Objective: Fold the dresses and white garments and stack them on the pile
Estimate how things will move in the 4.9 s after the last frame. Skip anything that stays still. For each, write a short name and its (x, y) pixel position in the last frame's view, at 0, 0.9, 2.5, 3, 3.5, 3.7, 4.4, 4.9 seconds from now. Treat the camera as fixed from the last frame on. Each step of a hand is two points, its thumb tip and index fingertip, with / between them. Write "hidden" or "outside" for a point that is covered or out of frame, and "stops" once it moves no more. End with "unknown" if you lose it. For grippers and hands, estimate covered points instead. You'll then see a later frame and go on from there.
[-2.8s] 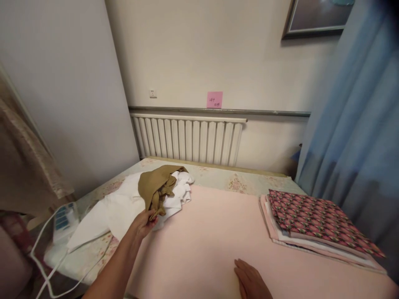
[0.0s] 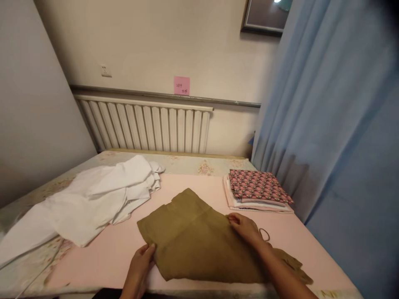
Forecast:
olive green dress: (203, 243) (211, 250) (195, 204) (196, 208) (196, 215) (195, 220) stops
left hand: (157, 244)/(156, 243) (178, 223)/(182, 223) (190, 236)/(198, 224) (191, 234)/(186, 232) (163, 248)/(160, 238) (155, 260)/(156, 250) (158, 256)/(155, 245) (190, 241)/(189, 227)
right hand: (234, 222)/(228, 217) (178, 236)/(174, 230) (208, 194)/(207, 187) (234, 220)/(232, 220) (243, 233)/(239, 225) (238, 257)/(232, 244) (242, 249)/(238, 239) (212, 249)/(209, 232)

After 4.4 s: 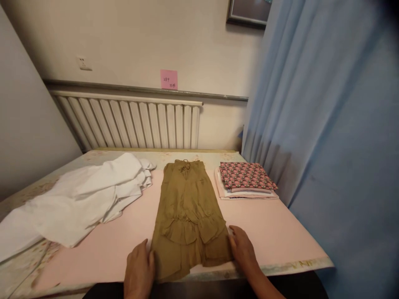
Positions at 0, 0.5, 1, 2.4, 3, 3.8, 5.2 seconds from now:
left hand: (150, 249)/(147, 239) (182, 232)/(181, 219) stops
right hand: (231, 234)/(228, 226) (203, 238)/(201, 223) unknown

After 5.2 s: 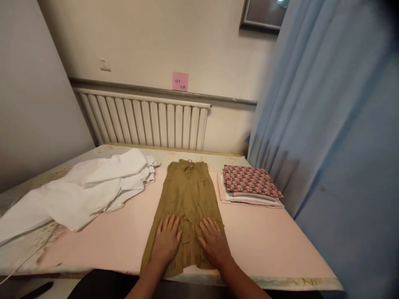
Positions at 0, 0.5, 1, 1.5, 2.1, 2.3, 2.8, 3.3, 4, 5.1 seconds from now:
left hand: (179, 231)/(179, 218) (179, 231)/(180, 218) (178, 243)/(179, 228) (153, 253)/(158, 245) (144, 253)/(146, 257) (146, 255)/(145, 256) (141, 251)/(145, 254) (144, 254)/(145, 255) (144, 256)/(142, 255) (196, 262)/(200, 263)
right hand: (201, 237)/(199, 223) (201, 237)/(199, 224) (201, 238)/(199, 224) (201, 237)/(200, 224) (201, 238)/(200, 225) (202, 237)/(200, 224) (220, 230)/(218, 221) (231, 242)/(231, 248) (228, 248)/(229, 250) (230, 245)/(230, 249)

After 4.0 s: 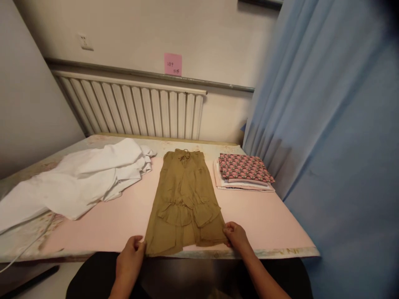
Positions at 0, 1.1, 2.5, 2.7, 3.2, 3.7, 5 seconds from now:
left hand: (144, 239)/(142, 238) (193, 241)/(197, 242) (196, 219)/(195, 207) (196, 219)/(196, 207) (190, 227)/(191, 216) (145, 233)/(143, 226) (149, 240)/(161, 233)
right hand: (223, 228)/(224, 230) (225, 225)/(224, 228) (225, 226)/(225, 228) (225, 226)/(225, 228) (225, 226)/(224, 227) (227, 227)/(225, 219) (226, 234)/(215, 228)

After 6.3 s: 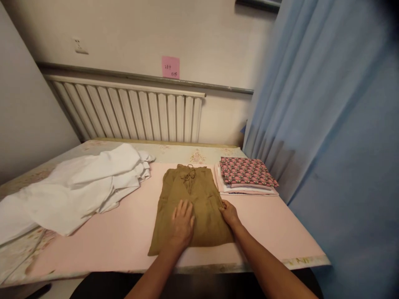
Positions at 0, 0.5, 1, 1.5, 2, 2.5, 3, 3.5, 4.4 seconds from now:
left hand: (190, 216)/(192, 205) (194, 223)/(193, 210) (190, 223)/(189, 210) (180, 225)/(178, 212) stops
right hand: (221, 208)/(218, 201) (199, 224)/(194, 212) (205, 226)/(206, 212) stops

